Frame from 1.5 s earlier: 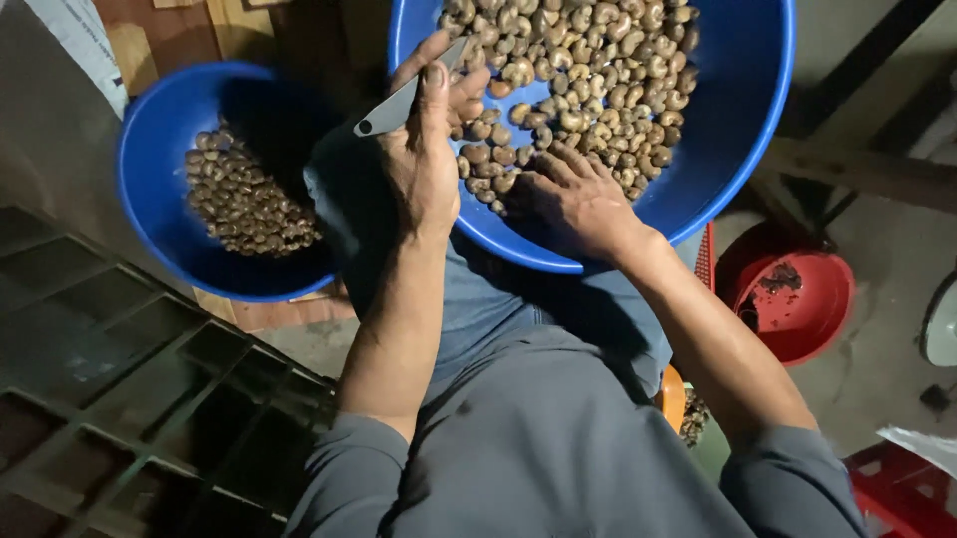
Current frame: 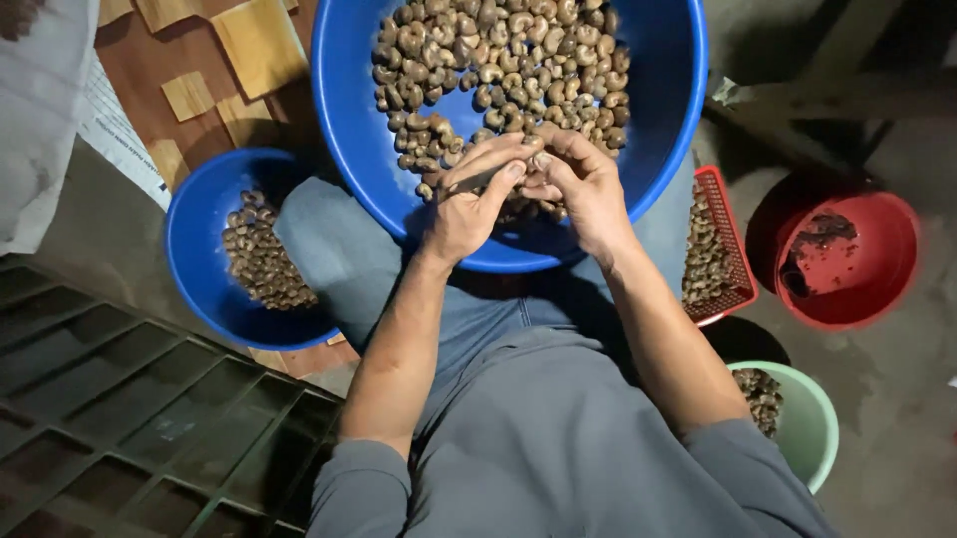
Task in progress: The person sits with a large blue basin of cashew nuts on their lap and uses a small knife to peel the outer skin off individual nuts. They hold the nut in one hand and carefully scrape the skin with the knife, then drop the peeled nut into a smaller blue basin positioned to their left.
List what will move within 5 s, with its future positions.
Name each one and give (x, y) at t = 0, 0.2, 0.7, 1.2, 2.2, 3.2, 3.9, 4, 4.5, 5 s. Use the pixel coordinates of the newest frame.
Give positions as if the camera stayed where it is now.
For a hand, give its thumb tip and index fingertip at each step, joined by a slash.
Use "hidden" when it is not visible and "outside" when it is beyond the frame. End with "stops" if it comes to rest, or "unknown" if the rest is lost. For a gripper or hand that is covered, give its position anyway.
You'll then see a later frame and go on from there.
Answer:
brown cashew nut: (532, 146) (531, 153) (533, 167) (539, 158) (539, 156) (536, 149) (536, 155) (536, 154) (534, 154) (539, 147)

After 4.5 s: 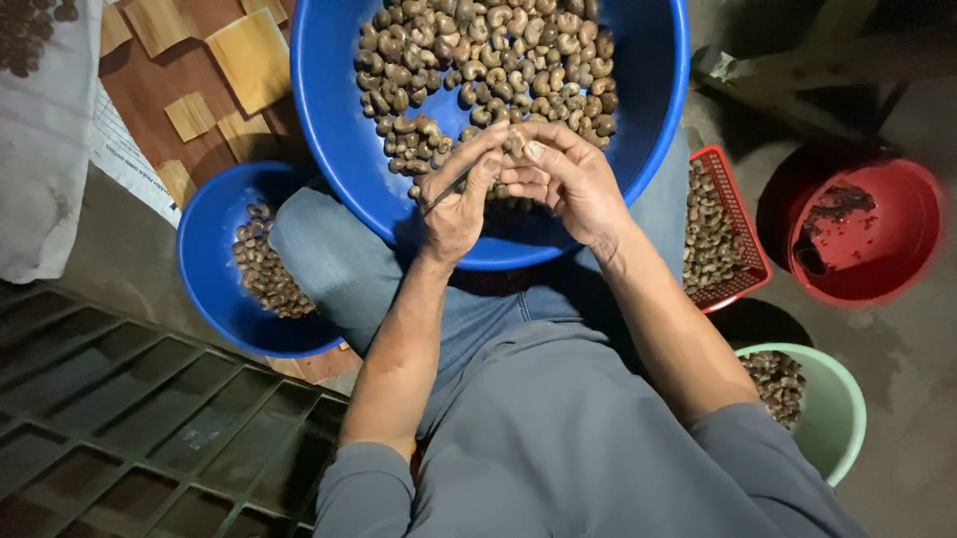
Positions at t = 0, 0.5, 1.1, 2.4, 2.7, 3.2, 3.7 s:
small metal knife: (456, 185) (464, 185) (460, 183) (462, 181) (454, 178) (454, 179) (444, 170)
brown cashew nut: (514, 143) (519, 136) (521, 145) (527, 154) (522, 148) (525, 149) (567, 152)
left hand: (493, 155)/(503, 126) (505, 164)/(517, 141) (493, 156)/(508, 134) (506, 159)/(518, 141) (490, 154)/(507, 134) (496, 155)/(510, 139) (478, 147)/(487, 135)
right hand: (535, 146)/(520, 130) (527, 150)/(528, 129) (527, 154)/(530, 125) (526, 167)/(532, 131) (528, 164)/(531, 127) (531, 163)/(531, 121) (571, 163)/(572, 129)

